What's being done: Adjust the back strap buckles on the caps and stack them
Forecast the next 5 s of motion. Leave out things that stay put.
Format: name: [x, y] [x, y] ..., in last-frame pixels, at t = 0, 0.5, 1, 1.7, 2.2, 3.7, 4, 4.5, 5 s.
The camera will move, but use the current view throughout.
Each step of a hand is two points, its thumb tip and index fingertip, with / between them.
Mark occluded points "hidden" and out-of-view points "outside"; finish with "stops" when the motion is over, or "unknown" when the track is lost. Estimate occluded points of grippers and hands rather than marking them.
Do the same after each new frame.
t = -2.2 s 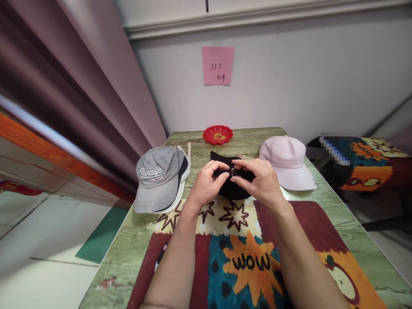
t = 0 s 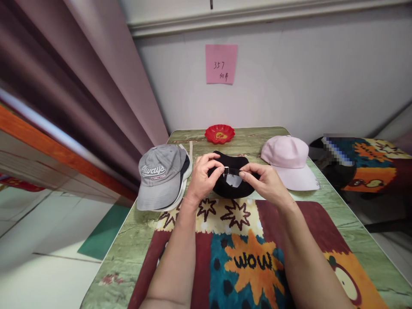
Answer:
left hand: [223, 167]/[224, 171] [227, 170]/[224, 170] [230, 169]/[225, 171] [232, 169]/[228, 174] [224, 172]/[224, 171] [228, 173]/[225, 175] [216, 164]/[222, 168] [204, 174]/[219, 163] [214, 176]/[224, 172]
right hand: [240, 173]/[240, 177] [231, 177]/[230, 166] [231, 172]/[231, 167] [235, 174]/[232, 169] [239, 175]/[237, 167] [239, 172]/[239, 177] [258, 170]/[248, 166] [266, 178]/[250, 159] [260, 178]/[251, 176]

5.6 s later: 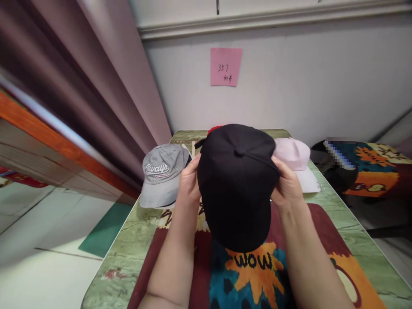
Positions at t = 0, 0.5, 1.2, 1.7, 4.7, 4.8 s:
black baseball cap: [238, 180] [236, 178] [230, 136] [290, 153] [285, 156] [285, 156]
left hand: [204, 155]/[212, 151] [208, 152]/[226, 149] [205, 153]/[213, 148] [215, 161]/[220, 158] [186, 156]/[180, 154] [168, 161]/[158, 157]

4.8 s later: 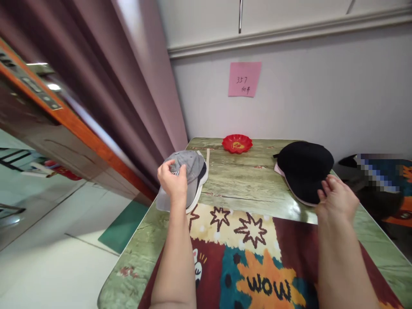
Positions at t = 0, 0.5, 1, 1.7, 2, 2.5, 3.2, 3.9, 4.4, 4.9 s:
gray "Always" baseball cap: [182, 179] [180, 177] [178, 175] [251, 187] [253, 182] [257, 186] [252, 190] [253, 188] [257, 192] [254, 193]
right hand: [326, 181]/[329, 177] [322, 180]/[324, 176] [316, 178]/[317, 175] [286, 165]/[265, 172] [281, 168]/[262, 172] [285, 175]/[281, 170] [299, 164]/[281, 164] [275, 185]/[269, 190] [280, 172]/[276, 173] [256, 183]/[253, 182]

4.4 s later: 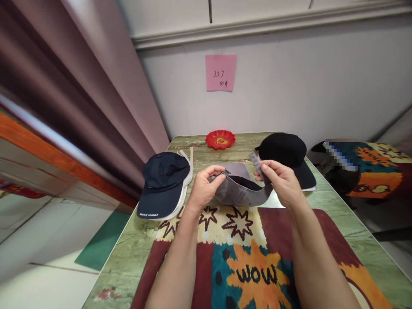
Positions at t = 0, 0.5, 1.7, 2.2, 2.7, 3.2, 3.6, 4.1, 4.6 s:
left hand: [225, 176]/[225, 172] [233, 179]/[231, 177] [234, 178]/[234, 171] [237, 177]/[232, 163] [237, 178]/[231, 164] [237, 186]/[236, 175] [236, 182]/[234, 176] [235, 177]/[232, 177] [220, 172]/[216, 168]
right hand: [259, 166]/[256, 167] [237, 179]/[236, 178] [236, 173]/[236, 179] [240, 171]/[241, 179] [238, 174]/[242, 185] [241, 181]/[244, 190] [238, 178]/[237, 175] [232, 185]/[232, 177] [237, 183]/[235, 176]

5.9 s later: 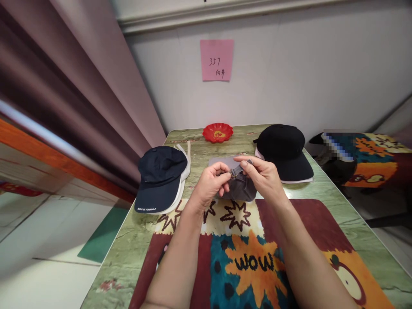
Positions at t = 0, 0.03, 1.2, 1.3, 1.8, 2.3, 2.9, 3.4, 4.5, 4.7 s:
left hand: [235, 175]/[230, 175] [236, 175]/[230, 175] [237, 174]/[236, 167] [237, 176]/[237, 169] [237, 175]/[235, 170] [241, 177]/[241, 169] [237, 180]/[244, 171] [238, 181]/[245, 175] [232, 177]/[235, 169] [233, 177]/[235, 168]
right hand: [241, 162]/[235, 161] [241, 162]/[235, 162] [238, 166]/[240, 171] [240, 163]/[242, 169] [235, 169]/[238, 171] [237, 167]/[243, 173] [237, 175]/[247, 177] [239, 177]/[243, 175] [235, 173]/[234, 168] [234, 179]/[234, 163]

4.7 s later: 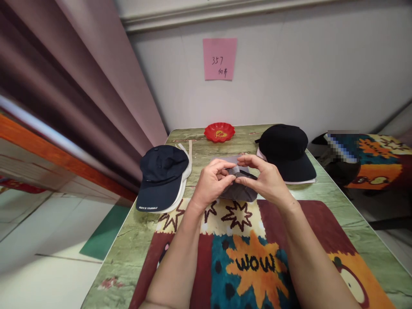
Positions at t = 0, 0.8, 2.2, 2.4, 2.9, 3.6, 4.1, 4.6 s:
left hand: [235, 177]/[237, 168] [232, 166]/[228, 172] [233, 171]/[227, 177] [233, 171]/[228, 177] [235, 172]/[232, 170] [237, 178]/[234, 174] [234, 176]/[233, 172] [233, 173]/[230, 180]
right hand: [235, 178]/[236, 162] [236, 173]/[234, 167] [239, 176]/[238, 179] [240, 172]/[242, 180] [238, 172]/[239, 177] [239, 170]/[240, 177] [237, 175]/[234, 167] [235, 177]/[230, 169]

